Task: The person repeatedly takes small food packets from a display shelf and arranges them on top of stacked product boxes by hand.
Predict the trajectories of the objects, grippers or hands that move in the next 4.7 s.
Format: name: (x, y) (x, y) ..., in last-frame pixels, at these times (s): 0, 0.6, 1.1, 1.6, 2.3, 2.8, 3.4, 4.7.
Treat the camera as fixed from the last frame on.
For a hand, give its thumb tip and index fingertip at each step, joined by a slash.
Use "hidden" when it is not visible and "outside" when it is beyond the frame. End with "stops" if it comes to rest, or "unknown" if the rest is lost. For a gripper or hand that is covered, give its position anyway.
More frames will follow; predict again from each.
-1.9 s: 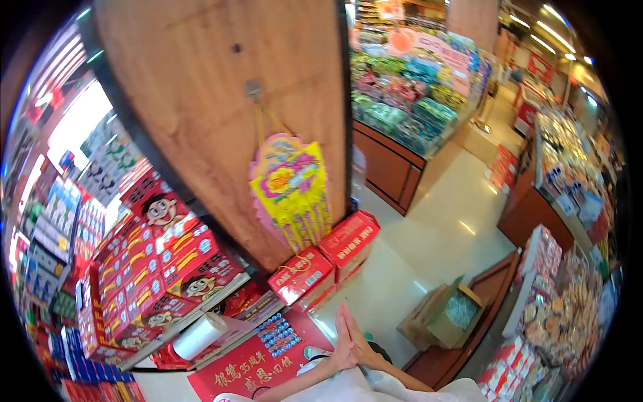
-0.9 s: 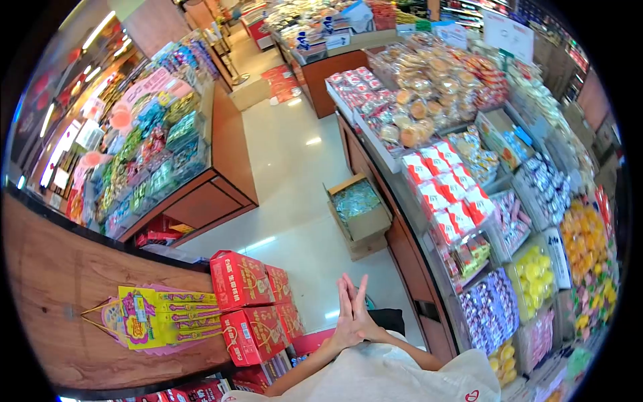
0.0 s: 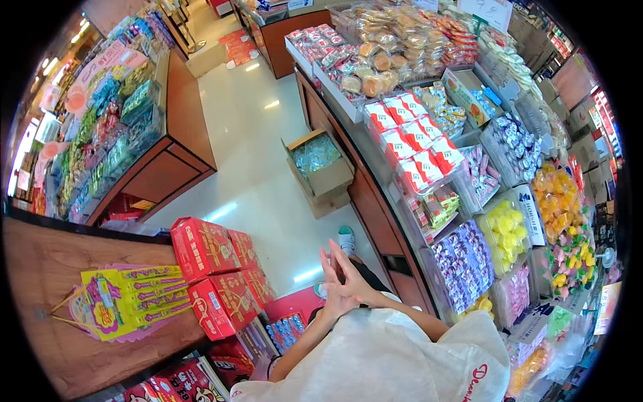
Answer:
red and white snack packet: (410, 177) (410, 177) (410, 177) (405, 161) (398, 148) (318, 170) (238, 264) (172, 389)
left hand: (364, 295)/(319, 257) (400, 221)/(392, 177) (419, 171)/(411, 136) (399, 155)/(402, 141) (383, 139)/(386, 146) (294, 170)/(305, 170) (216, 282)/(227, 276) outside/(179, 401)
right hand: (325, 286)/(328, 248) (357, 200)/(372, 159) (408, 161)/(415, 151) (406, 150)/(407, 145) (416, 147)/(421, 142) (326, 152)/(330, 145) (235, 250)/(240, 257) (170, 386)/(160, 380)

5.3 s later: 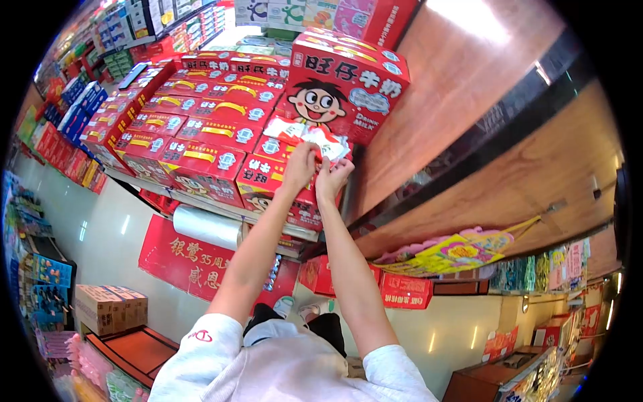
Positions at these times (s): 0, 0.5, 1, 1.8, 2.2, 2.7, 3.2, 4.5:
left hand: (311, 151)/(312, 144) (321, 154)/(311, 137) (323, 154)/(310, 135) (316, 147)/(314, 142) (311, 143)/(307, 154) (314, 149)/(309, 161) (325, 164)/(319, 175) (378, 341)/(380, 334)
right hand: (327, 157)/(341, 159) (329, 148)/(336, 144) (333, 147)/(338, 146) (327, 149)/(330, 142) (308, 289)/(306, 281) (321, 357)/(319, 348) (321, 354)/(320, 344) (366, 353)/(363, 348)

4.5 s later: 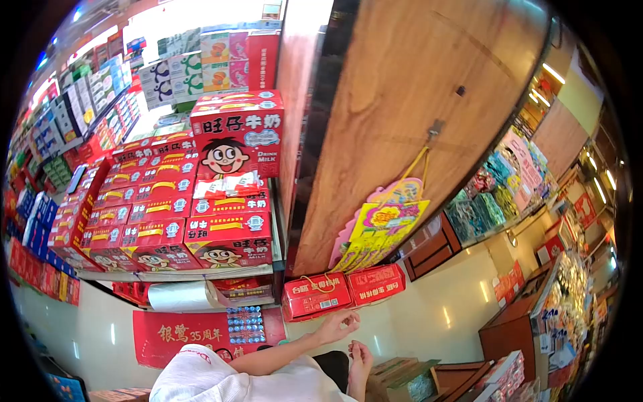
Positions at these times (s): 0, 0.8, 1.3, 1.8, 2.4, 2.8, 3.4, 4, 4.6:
red and white snack packet: hidden outside outside outside outside outside outside outside (409, 396)
left hand: (358, 327)/(357, 321) (410, 400)/(411, 397) outside outside outside outside outside outside (417, 389)/(412, 388)
right hand: (356, 344)/(351, 342) outside outside outside outside outside outside outside (423, 398)/(418, 396)

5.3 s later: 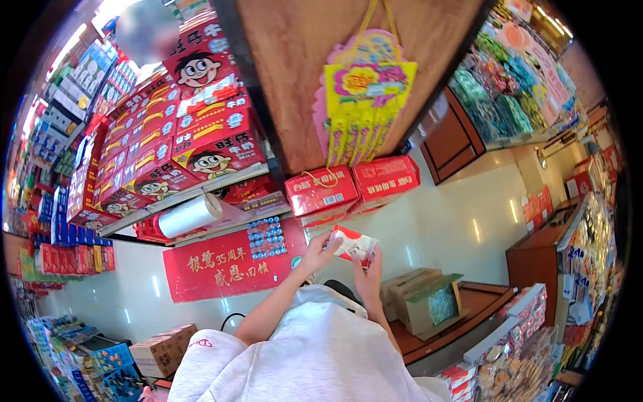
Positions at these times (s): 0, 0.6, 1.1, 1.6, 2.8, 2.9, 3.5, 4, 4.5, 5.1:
red and white snack packet: (353, 245) (218, 154) (188, 115) (189, 109) (190, 104) stops
left hand: (341, 240)/(342, 237) (206, 159)/(208, 158) (189, 120)/(173, 114) (183, 120)/(177, 121) (194, 118)/(179, 110) stops
right hand: (355, 256)/(369, 243) (229, 164)/(222, 148) (199, 118)/(199, 109) (198, 110)/(197, 107) (200, 108)/(198, 107) (200, 108)/(197, 107) (199, 110)/(198, 103) (201, 115)/(200, 104) (198, 112)/(199, 106) (194, 109)/(197, 111)

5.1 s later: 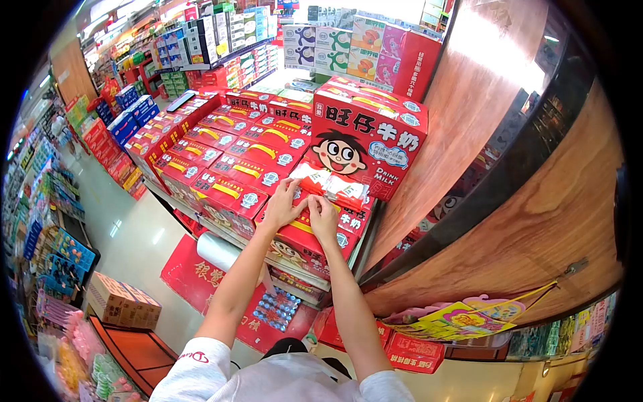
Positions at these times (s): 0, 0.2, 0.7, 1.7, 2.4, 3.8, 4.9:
left hand: (308, 200)/(299, 179) (307, 199)/(298, 179) (310, 207)/(304, 197) (291, 384)/(302, 382) outside outside outside
right hand: (311, 197)/(311, 197) (310, 197)/(311, 197) (308, 211)/(312, 205) (287, 384)/(289, 379) outside outside outside

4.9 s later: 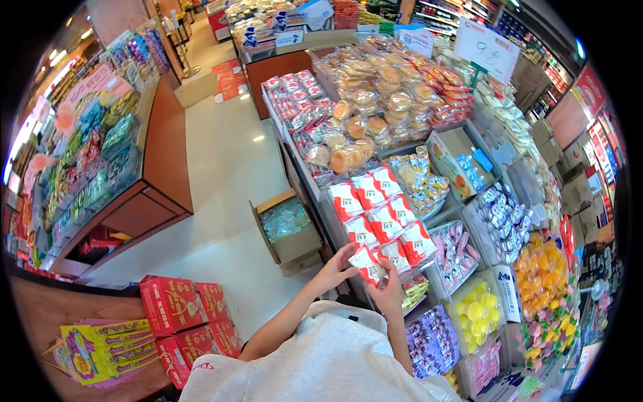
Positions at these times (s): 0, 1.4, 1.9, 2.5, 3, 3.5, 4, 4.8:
red and white snack packet: (367, 264) (260, 360) (257, 390) (206, 401) outside outside outside outside
left hand: (360, 269)/(355, 242) (239, 373)/(239, 356) outside/(234, 392) outside outside outside outside outside
right hand: (365, 284)/(383, 261) (259, 388)/(249, 361) outside/(241, 392) outside/(190, 400) outside outside outside outside

